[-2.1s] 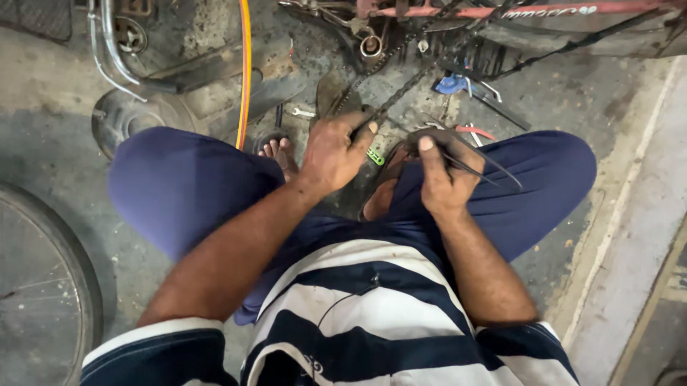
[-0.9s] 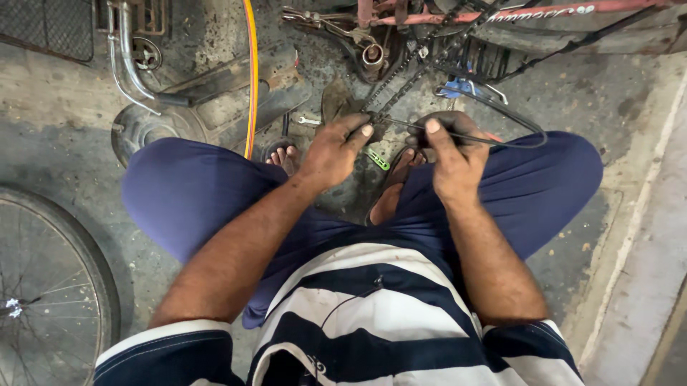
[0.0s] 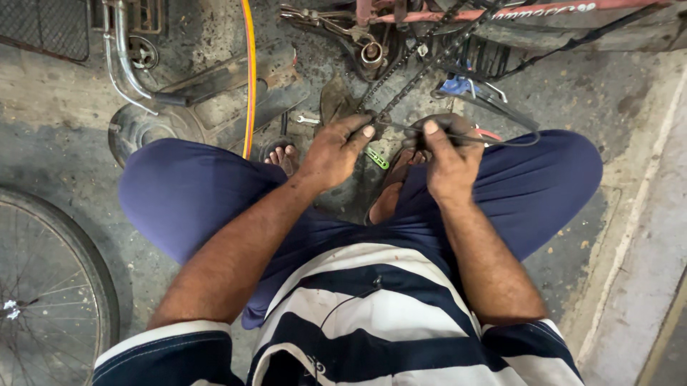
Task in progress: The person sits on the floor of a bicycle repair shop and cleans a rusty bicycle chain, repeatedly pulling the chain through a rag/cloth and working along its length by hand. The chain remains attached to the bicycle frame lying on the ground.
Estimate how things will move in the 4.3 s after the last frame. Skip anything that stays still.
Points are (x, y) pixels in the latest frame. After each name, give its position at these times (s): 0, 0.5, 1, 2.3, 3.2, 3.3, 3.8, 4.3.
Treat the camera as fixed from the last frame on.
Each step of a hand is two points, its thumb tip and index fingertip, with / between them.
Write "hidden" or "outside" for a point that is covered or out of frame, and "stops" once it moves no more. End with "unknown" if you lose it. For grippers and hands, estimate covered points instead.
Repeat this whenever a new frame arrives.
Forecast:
bent metal wire tool: (494, 133) (470, 140) (522, 165) (448, 160) (464, 166) (461, 165) (472, 162) (476, 131)
left hand: (377, 125)/(373, 111) (379, 138)/(375, 121) (376, 129)/(371, 121) (375, 135)/(373, 127) (377, 132)/(375, 128) (378, 131)/(375, 119) (375, 132)/(373, 119) (371, 127)/(367, 117)
right hand: (430, 117)/(423, 117) (409, 129)/(410, 129) (457, 140)/(453, 135) (397, 146)/(396, 132) (409, 148)/(408, 136) (408, 146)/(407, 137) (413, 141)/(412, 135) (453, 122)/(448, 123)

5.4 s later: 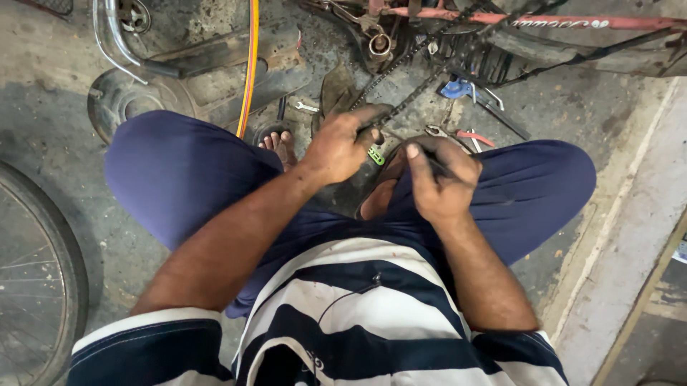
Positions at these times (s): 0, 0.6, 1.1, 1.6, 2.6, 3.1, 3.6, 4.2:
dark bicycle chain: (419, 90) (422, 95) (421, 89) (430, 97) (414, 89) (414, 85) (419, 83) (432, 89)
bent metal wire tool: (456, 174) (461, 176) (480, 176) (417, 191) (471, 167) (453, 153) (444, 126) (441, 127)
left hand: (377, 134)/(388, 108) (375, 138)/(386, 112) (379, 132)/(385, 103) (376, 140)/(391, 116) (372, 133)/(360, 91) (376, 134)/(377, 110) (368, 140)/(361, 113) (370, 149)/(370, 128)
right hand: (413, 145)/(413, 140) (409, 143)/(411, 138) (437, 146)/(436, 143) (392, 159)/(396, 144) (433, 144)/(428, 142) (427, 127)/(423, 115) (402, 115)/(418, 88) (401, 129)/(416, 93)

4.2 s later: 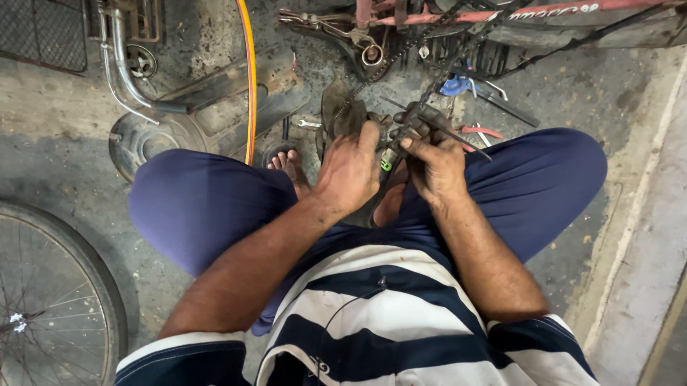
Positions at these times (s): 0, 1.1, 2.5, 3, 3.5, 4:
bent metal wire tool: (442, 129) (439, 148) (455, 175) (475, 125) (508, 134) (492, 146)
left hand: (375, 158)/(372, 138) (377, 143)/(371, 117) (392, 146)/(391, 131) (392, 138)/(391, 124) (384, 129)/(380, 121) (386, 133)/(383, 124)
right hand: (402, 136)/(413, 98) (393, 148)/(406, 113) (431, 153)/(430, 146) (454, 118)/(444, 117) (438, 130)/(442, 125) (426, 133)/(427, 128)

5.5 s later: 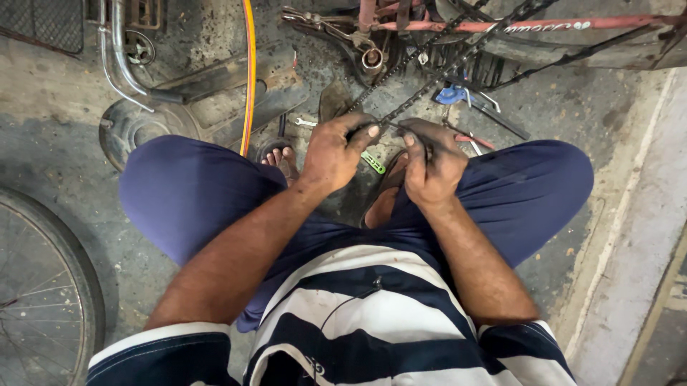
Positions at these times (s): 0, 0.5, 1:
bent metal wire tool: (453, 154) (455, 127) (445, 143)
right hand: (410, 135)/(410, 129) (425, 117)/(428, 113) (409, 127)/(412, 124)

